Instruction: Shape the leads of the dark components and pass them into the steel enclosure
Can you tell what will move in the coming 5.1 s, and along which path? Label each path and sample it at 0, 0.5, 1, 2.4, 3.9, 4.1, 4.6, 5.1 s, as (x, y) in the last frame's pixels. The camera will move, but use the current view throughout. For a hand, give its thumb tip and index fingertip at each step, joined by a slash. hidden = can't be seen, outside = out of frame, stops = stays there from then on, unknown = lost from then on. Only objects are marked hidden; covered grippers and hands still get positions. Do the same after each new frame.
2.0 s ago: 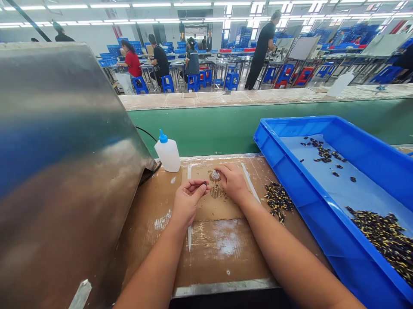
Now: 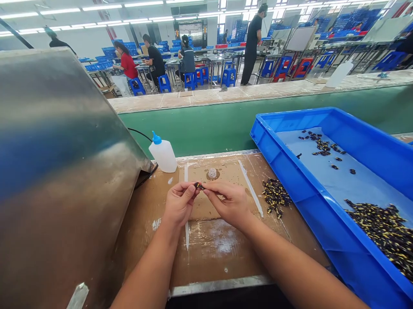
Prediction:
small dark oval component: (196, 185) (199, 185) (201, 184) (200, 183) (202, 185) (204, 189) stops
small black and yellow leaded component: (201, 187) (203, 187) (205, 184) (204, 186) (205, 188) (206, 192) (209, 196) (208, 193)
left hand: (196, 187)/(195, 185) (200, 187)/(197, 184) (201, 188)/(201, 183) (202, 185)/(201, 182) (203, 187)/(203, 184) (205, 189)/(206, 188) (207, 193)/(209, 192) (207, 191)/(207, 191)
right hand: (207, 191)/(200, 188) (209, 191)/(201, 189) (210, 188)/(202, 186) (210, 189)/(205, 191) (209, 186)/(204, 185) (210, 188)/(205, 189) (211, 194)/(210, 197) (212, 192)/(207, 194)

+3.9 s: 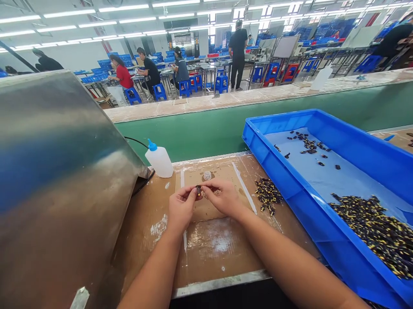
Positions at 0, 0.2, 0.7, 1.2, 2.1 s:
small dark oval component: (197, 188) (199, 191) (203, 195) stops
small black and yellow leaded component: (200, 190) (201, 193) (205, 198) stops
left hand: (198, 189)/(198, 186) (200, 191)/(201, 190) (202, 195)/(204, 194) stops
right hand: (204, 188)/(199, 187) (205, 190)/(200, 191) (206, 196)/(205, 199) stops

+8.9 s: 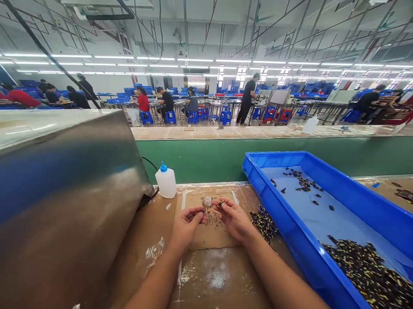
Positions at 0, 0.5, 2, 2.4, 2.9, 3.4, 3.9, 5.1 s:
small black and yellow leaded component: (221, 204) (210, 215) (212, 197) (203, 206) (203, 208) (202, 208) (200, 208) (213, 195)
left hand: (204, 212)/(203, 209) (207, 215)/(206, 211) (201, 210)/(200, 207) (203, 212)/(203, 208) (204, 212)/(204, 208) (205, 214)/(206, 213) (195, 207)/(194, 204) (200, 210)/(199, 210)
right hand: (223, 204)/(221, 200) (213, 214)/(210, 211) (213, 197)/(211, 195) (206, 205)/(205, 203) (203, 209)/(202, 207) (204, 212)/(201, 210) (204, 207)/(201, 207) (214, 194)/(210, 194)

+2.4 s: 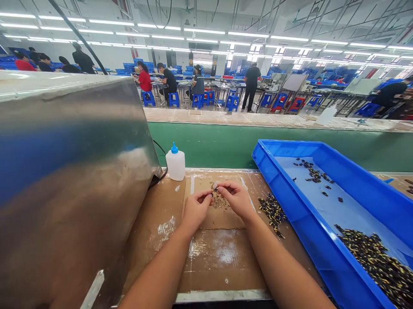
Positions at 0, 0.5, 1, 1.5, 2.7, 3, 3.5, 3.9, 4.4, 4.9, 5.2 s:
small black and yellow leaded component: (215, 189) (215, 191) (214, 191) (212, 191) (224, 179) (219, 180) (219, 181) (219, 181) (223, 180) stops
left hand: (214, 195)/(213, 191) (216, 194)/(214, 192) (218, 197)/(218, 196) (206, 190)/(204, 187) (212, 192)/(211, 193) stops
right hand: (218, 188)/(217, 186) (216, 192)/(213, 190) (216, 194)/(212, 193) (216, 190)/(212, 190) (225, 179)/(221, 178) (221, 179)/(216, 178) (221, 180)/(216, 179) (221, 180)/(216, 179) (226, 177)/(223, 177) stops

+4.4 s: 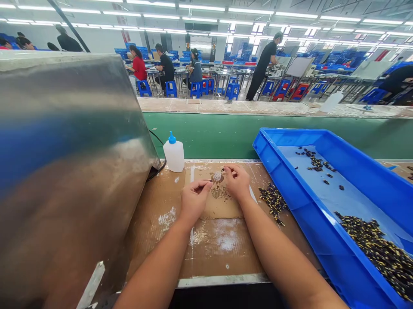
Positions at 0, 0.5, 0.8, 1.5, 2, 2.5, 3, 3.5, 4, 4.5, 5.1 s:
small black and yellow leaded component: (223, 170) (225, 172) (224, 172) (225, 173) (216, 183) (215, 183) (215, 183) (215, 182) (215, 181) (218, 180) (218, 180)
right hand: (227, 167)/(223, 167) (226, 169)/(224, 170) (227, 169)/(224, 170) (228, 171)/(226, 172) (221, 184)/(218, 182) stops

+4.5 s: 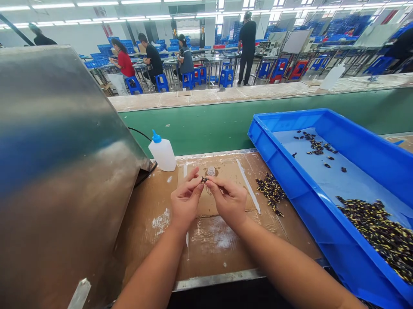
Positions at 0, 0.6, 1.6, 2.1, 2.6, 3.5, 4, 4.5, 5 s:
small black and yellow leaded component: (206, 179) (206, 178) (214, 170) (219, 164) (212, 167) (212, 167) (218, 167) stops
left hand: (205, 185)/(202, 181) (201, 185)/(200, 180) (196, 184)/(191, 180) (197, 182)/(193, 177) (198, 181)/(198, 180) stops
right hand: (209, 183)/(207, 180) (208, 184)/(206, 179) (218, 171)/(217, 169) (220, 165)/(218, 162) (216, 167)/(210, 165) (215, 167)/(209, 166) (221, 165)/(218, 164) (220, 166)/(217, 166) (222, 166)/(221, 166)

